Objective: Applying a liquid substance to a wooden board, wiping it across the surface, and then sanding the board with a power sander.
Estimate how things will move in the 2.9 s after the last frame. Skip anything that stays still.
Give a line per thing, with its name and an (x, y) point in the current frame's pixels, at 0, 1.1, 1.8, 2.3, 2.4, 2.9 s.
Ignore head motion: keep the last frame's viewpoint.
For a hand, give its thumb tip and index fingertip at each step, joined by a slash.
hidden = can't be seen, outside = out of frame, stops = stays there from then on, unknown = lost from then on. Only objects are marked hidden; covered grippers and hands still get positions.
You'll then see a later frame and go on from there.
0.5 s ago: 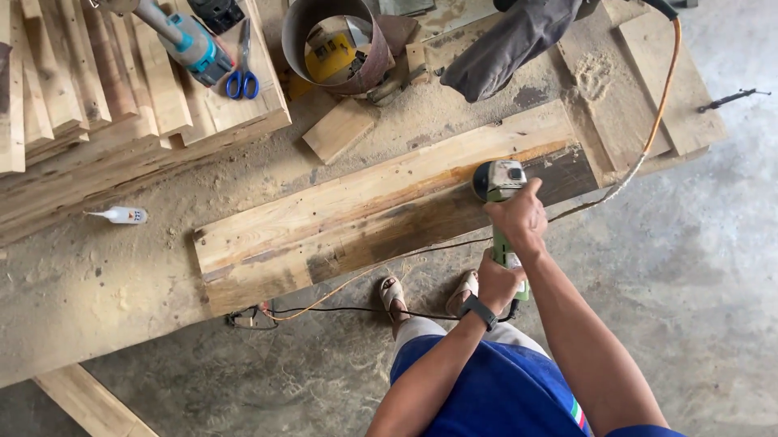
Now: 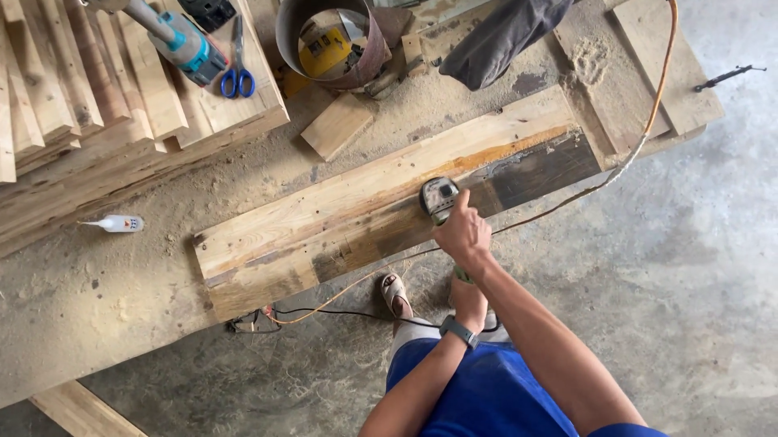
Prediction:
green angle grinder sander: (453, 228) (460, 237) (423, 261) (519, 229) (523, 231) (430, 273)
left hand: (497, 270)/(480, 257) (492, 289)/(470, 275) (473, 309)/(463, 295) (541, 286)/(523, 272) (542, 288)/(519, 272) (461, 323)/(442, 308)
right hand: (440, 227)/(461, 202) (439, 236)/(475, 213) (410, 265)/(423, 240) (499, 225)/(539, 206) (506, 224)/(550, 206) (408, 271)/(446, 248)

